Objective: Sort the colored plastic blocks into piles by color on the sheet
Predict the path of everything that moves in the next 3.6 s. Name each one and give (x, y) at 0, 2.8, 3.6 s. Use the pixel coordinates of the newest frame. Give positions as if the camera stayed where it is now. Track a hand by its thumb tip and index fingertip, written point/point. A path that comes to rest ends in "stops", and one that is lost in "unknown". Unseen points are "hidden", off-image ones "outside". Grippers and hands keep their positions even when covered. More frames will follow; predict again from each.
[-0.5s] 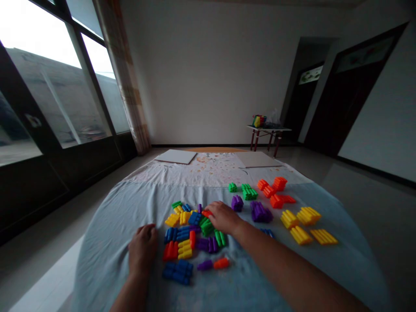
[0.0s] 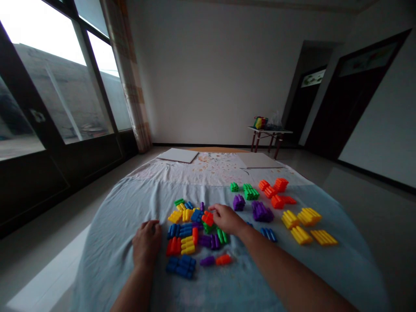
right hand: (215, 218)/(207, 213) (271, 194)/(269, 191) (213, 266)/(212, 257)

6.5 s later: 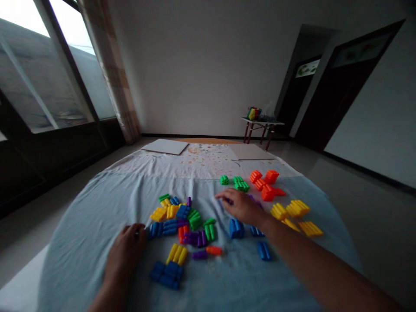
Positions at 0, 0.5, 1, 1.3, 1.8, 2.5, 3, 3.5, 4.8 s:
yellow three-tube block: (177, 255) (191, 243) (201, 235) (203, 236) (203, 236) (203, 236) (203, 236) (200, 239) (271, 219)
blue three-tube block: (172, 276) (168, 277) (196, 260) (203, 265) (216, 275) (239, 220) stops
blue two-tube block: (158, 271) (158, 271) (158, 271) (158, 271) (162, 268) (181, 250) stops
small red block: (183, 233) (183, 233) (193, 226) stops
small purple block: (191, 238) (199, 230) (205, 222) stops
left hand: (144, 227)/(145, 228) (143, 229)/(146, 229) (146, 228)/(148, 227) (155, 226)/(158, 224) (168, 273)/(169, 256) (158, 224)/(159, 221) (150, 226)/(153, 223) (148, 227)/(152, 224) unknown
right hand: (224, 202)/(215, 199) (171, 288)/(166, 268) (194, 271)/(187, 247) (203, 272)/(195, 266) (211, 298)/(209, 262) (238, 230)/(235, 211) (219, 242)/(215, 226) (202, 243)/(195, 235) (275, 228)/(267, 211)

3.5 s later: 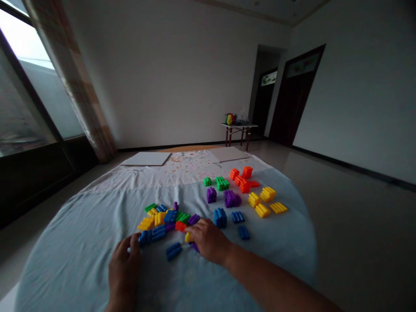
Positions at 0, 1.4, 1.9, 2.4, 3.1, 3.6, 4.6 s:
yellow three-tube block: (188, 237) (242, 204) (268, 186) (268, 187) stops
purple two-tube block: (191, 234) (191, 234) (191, 234) (191, 234) (190, 236) (185, 255) (183, 249)
green two-tube block: (199, 227) (199, 227) (199, 227) (199, 227) (194, 235) (190, 242) (192, 240)
yellow ridged block: (160, 218) (160, 218) (160, 218) (160, 218) (160, 218) (160, 218) (174, 227)
small purple block: (194, 220) (194, 220) (194, 220) (194, 220) (186, 231) (179, 240) (180, 236)
right hand: (191, 239)/(183, 234) (247, 210)/(240, 198) (273, 189)/(264, 182) (265, 184)/(255, 179) (182, 248)/(184, 223) (188, 265)/(182, 247) (197, 248)/(191, 235)

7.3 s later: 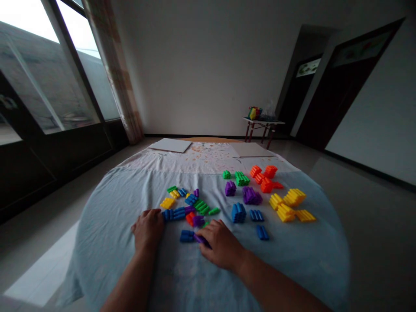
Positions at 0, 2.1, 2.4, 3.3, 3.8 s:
purple two-tube block: (202, 240) (258, 191) (256, 193) hidden hidden
right hand: (199, 247)/(195, 237) (263, 195)/(259, 192) (262, 197)/(259, 192) (204, 238)/(205, 229) (206, 226)/(201, 218)

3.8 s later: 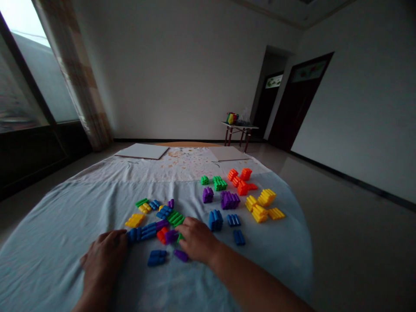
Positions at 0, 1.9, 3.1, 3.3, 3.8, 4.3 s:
green two-tube block: (181, 237) (219, 182) hidden hidden hidden hidden
green three-tube block: (177, 220) (177, 220) (180, 216) (203, 182) (219, 181) (218, 183)
right hand: (181, 242)/(176, 234) (223, 184)/(213, 177) (184, 221)/(174, 208) (207, 189)/(198, 177) (229, 184)/(220, 178) (223, 179)/(216, 172)

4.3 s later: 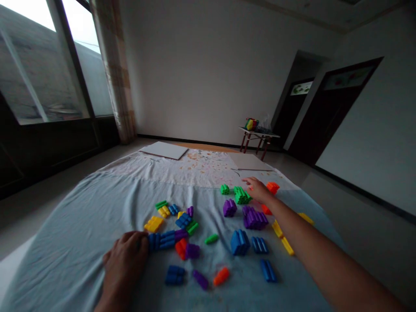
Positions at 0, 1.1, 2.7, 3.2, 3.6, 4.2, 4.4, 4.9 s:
green ridged block: (192, 228) (196, 227) (238, 188) stops
yellow ridged block: (154, 224) (154, 224) (154, 224) (154, 224) (154, 224) (154, 224) (154, 224) (163, 251)
small red block: (182, 248) (182, 248) (182, 248) (182, 248) (182, 248) (182, 248) (182, 248) (191, 259)
green two-tube block: (161, 205) (161, 205) (161, 205) (161, 205) (161, 205) (161, 205) (162, 210) (167, 222)
right hand: (247, 191)/(239, 182) (201, 234)/(193, 221) (237, 189)/(238, 188) (237, 184)/(238, 183) (234, 190)/(237, 186) (160, 210)/(160, 199) (142, 229)/(150, 214) (154, 261)/(159, 244)

